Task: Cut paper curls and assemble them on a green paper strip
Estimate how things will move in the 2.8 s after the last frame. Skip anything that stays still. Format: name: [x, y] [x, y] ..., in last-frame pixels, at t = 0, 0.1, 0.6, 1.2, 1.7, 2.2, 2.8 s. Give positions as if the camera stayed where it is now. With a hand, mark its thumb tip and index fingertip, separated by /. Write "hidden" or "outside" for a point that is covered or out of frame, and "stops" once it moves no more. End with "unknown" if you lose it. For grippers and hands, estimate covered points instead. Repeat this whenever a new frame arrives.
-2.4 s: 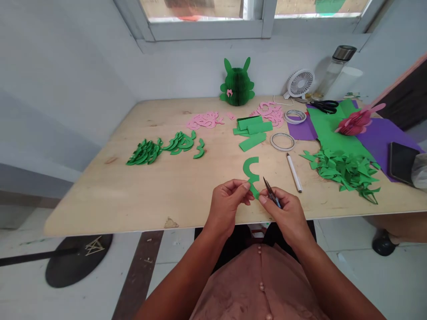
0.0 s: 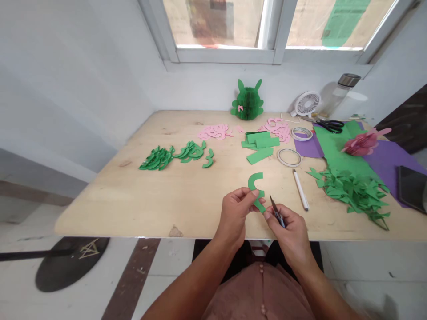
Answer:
green wavy paper cutout: [258, 193] [257, 192] [256, 192] [256, 194] [256, 198] [259, 203] [245, 197]
blue-handled thread snips: [277, 212] [276, 211] [276, 212] [276, 213] [279, 204] [278, 201] [270, 199]
left hand: [260, 191]/[258, 200] [260, 191]/[258, 198] [259, 190]/[258, 197] [259, 192]/[257, 199] [259, 195]/[257, 204] [264, 201]/[262, 210] [241, 186]/[241, 192]
right hand: [265, 213]/[264, 220] [264, 213]/[264, 220] [264, 212]/[264, 219] [263, 213]/[263, 220] [265, 204]/[263, 206] [265, 203]/[265, 209] [261, 201]/[258, 203]

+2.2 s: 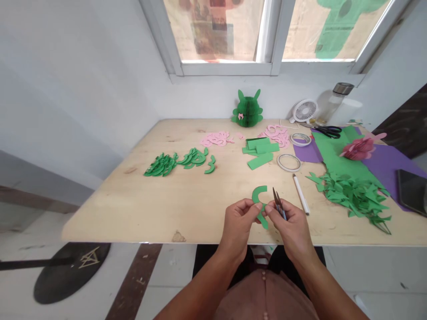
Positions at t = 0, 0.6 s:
green wavy paper cutout: [260, 207] [246, 201]
blue-handled thread snips: [279, 204] [270, 203]
left hand: [265, 205]/[263, 213] [242, 191]/[242, 196]
right hand: [265, 207]/[266, 213] [262, 205]/[259, 207]

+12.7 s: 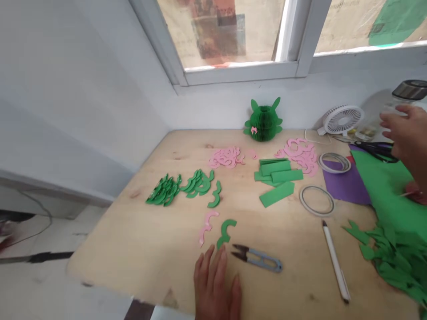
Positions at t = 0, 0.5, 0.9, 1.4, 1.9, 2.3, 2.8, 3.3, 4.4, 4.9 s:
green wavy paper cutout: [225, 233] [225, 233] [225, 233] [225, 233] [229, 237] [226, 251] [220, 266] [222, 269] [247, 293] [247, 287]
blue-handled thread snips: [257, 258] [257, 258] [257, 258] [257, 258] [257, 258] [257, 258] [255, 255] [259, 260] [267, 263] [268, 259]
left hand: [230, 275]/[226, 255] [210, 287]/[212, 268] [195, 257]/[195, 239] [222, 245]/[221, 233] [229, 229]/[229, 228] [225, 238]/[223, 242] [218, 258]/[212, 254] [217, 262]/[215, 245] [246, 282]/[242, 270] [243, 281]/[241, 280]

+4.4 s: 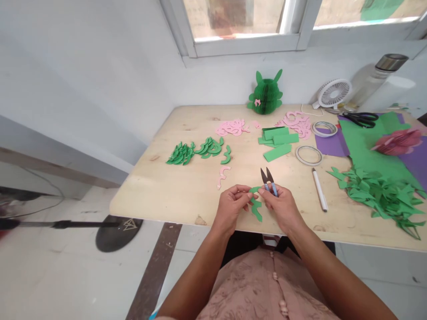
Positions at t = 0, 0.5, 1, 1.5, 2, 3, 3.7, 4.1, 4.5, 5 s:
green wavy paper cutout: [256, 204] [255, 201] [255, 202] [255, 202] [255, 200] [260, 199] [261, 195] [259, 197] [257, 199] [255, 198]
blue-handled thread snips: [270, 182] [271, 181] [272, 183] [272, 183] [272, 180] [278, 179] [274, 182] [269, 183] stops
pink wavy paper cutout: [222, 176] [222, 176] [223, 172] [224, 175] [249, 199] [252, 194] [254, 195] [257, 193] [263, 203] [262, 204]
left hand: [255, 194]/[252, 192] [253, 195]/[251, 199] [221, 173]/[221, 171] [227, 173]/[224, 173] [254, 186]/[248, 186] [254, 187]/[250, 183] [254, 186]/[249, 187] [259, 185]/[255, 188] [258, 189]/[252, 188] [259, 190]/[253, 189]
right hand: [257, 189]/[263, 196] [259, 187]/[264, 192] [261, 188]/[265, 193] [261, 189]/[266, 195] [260, 188]/[265, 193] [266, 185]/[269, 191] [264, 186]/[267, 192] [259, 188]/[260, 192] [262, 189]/[261, 188] [258, 191]/[260, 193]

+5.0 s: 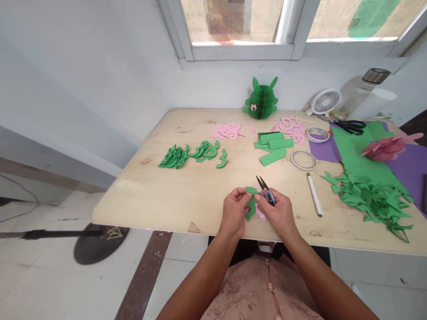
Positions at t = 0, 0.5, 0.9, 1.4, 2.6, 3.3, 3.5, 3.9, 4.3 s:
green wavy paper cutout: [252, 204] [262, 194] [258, 195] [261, 194] [258, 196] [257, 190] [258, 191] [259, 204] [259, 206]
blue-handled thread snips: [266, 191] [273, 191] [273, 188] [277, 186] [269, 190] [273, 185] stops
pink wavy paper cutout: [260, 210] [250, 197] [250, 199] [250, 197] [252, 194] [258, 193] stops
left hand: [256, 195]/[250, 194] [250, 189]/[246, 189] [250, 189]/[248, 189] [248, 189]/[247, 188] [253, 190]/[253, 187] [258, 197]/[258, 192] unknown
right hand: [254, 196]/[256, 198] [266, 192]/[266, 196] [263, 192]/[265, 198] [266, 190]/[269, 196] [261, 193]/[262, 197] [262, 192]/[264, 197] stops

